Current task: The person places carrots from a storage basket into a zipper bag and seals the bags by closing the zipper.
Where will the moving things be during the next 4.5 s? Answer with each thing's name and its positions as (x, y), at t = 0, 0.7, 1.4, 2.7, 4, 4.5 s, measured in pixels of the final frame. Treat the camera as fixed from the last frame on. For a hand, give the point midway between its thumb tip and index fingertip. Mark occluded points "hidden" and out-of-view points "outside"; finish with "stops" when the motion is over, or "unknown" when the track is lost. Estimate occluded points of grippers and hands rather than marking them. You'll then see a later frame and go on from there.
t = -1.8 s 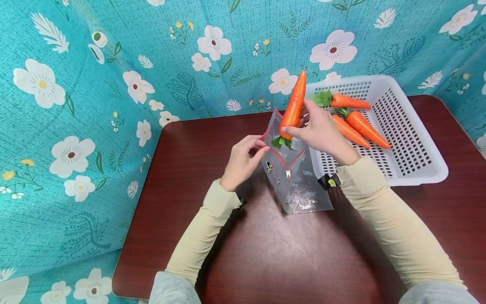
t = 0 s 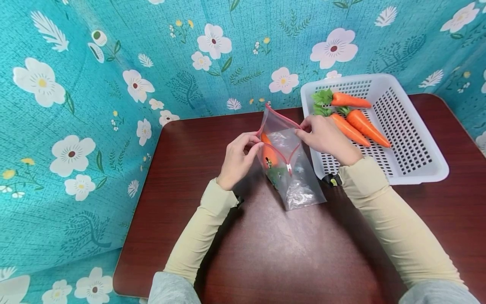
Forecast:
clear zipper bag with red seal: (290, 162) (290, 152) (291, 154) stops
right hand: (303, 131) (314, 117) (321, 120) (335, 110) (339, 104) (337, 114)

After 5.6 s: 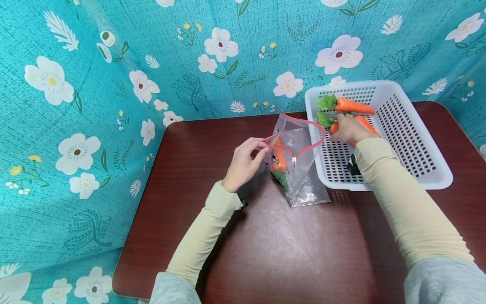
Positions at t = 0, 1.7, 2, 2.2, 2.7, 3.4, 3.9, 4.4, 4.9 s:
orange carrot with dark leaves: (336, 128) (346, 147) (347, 147) (347, 147) (349, 144) (350, 139) (349, 132) (345, 123) (345, 115)
right hand: (339, 127) (344, 140) unknown

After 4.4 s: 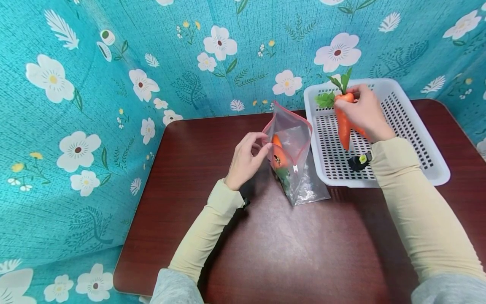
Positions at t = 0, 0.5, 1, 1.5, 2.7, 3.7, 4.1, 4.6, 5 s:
orange carrot with dark leaves: (343, 121) (343, 113) (342, 105) (332, 102) (299, 127) (294, 137) (290, 147) (296, 169) (296, 169)
right hand: (348, 96) (351, 86) (352, 78) (345, 74) (303, 101) (297, 118) (295, 121) (308, 116) (314, 124)

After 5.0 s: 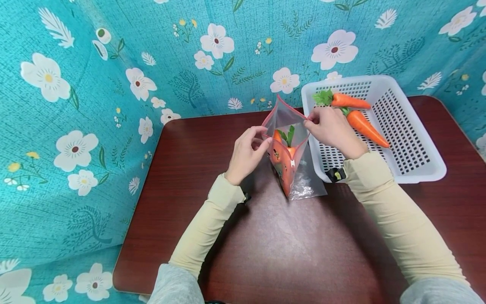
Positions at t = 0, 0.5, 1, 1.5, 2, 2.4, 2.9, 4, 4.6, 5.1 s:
orange carrot with light green stalks: (367, 128) (367, 128) (367, 128) (367, 128) (367, 128) (367, 128) (367, 128) (367, 128) (350, 123) (352, 127)
right hand: (312, 122) (323, 117) (330, 115) (335, 118) (338, 120) (337, 110) (352, 86) (361, 107) (357, 114) (353, 118)

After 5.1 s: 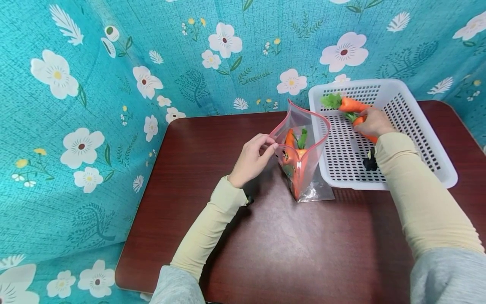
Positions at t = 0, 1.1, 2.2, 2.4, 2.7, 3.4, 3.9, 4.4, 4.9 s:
right hand: (361, 121) (354, 127) (356, 130) (357, 131) (357, 132) (355, 128) (352, 123) (352, 111) (356, 101)

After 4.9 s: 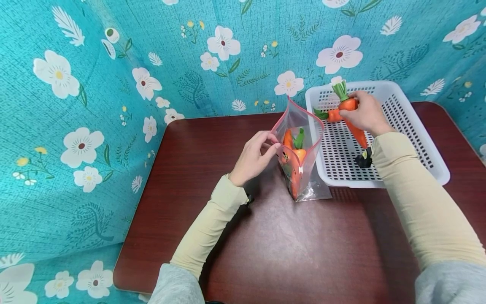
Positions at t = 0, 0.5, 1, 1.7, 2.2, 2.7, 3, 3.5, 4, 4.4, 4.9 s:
orange carrot with light green stalks: (355, 122) (350, 117) (349, 111) (351, 105) (352, 99) (347, 93) (341, 92) (329, 94) (318, 101) (313, 106) (308, 116)
right hand: (352, 102) (355, 94) (359, 87) (364, 81) (365, 75) (358, 67) (351, 67) (339, 69) (326, 75) (322, 81) (314, 90)

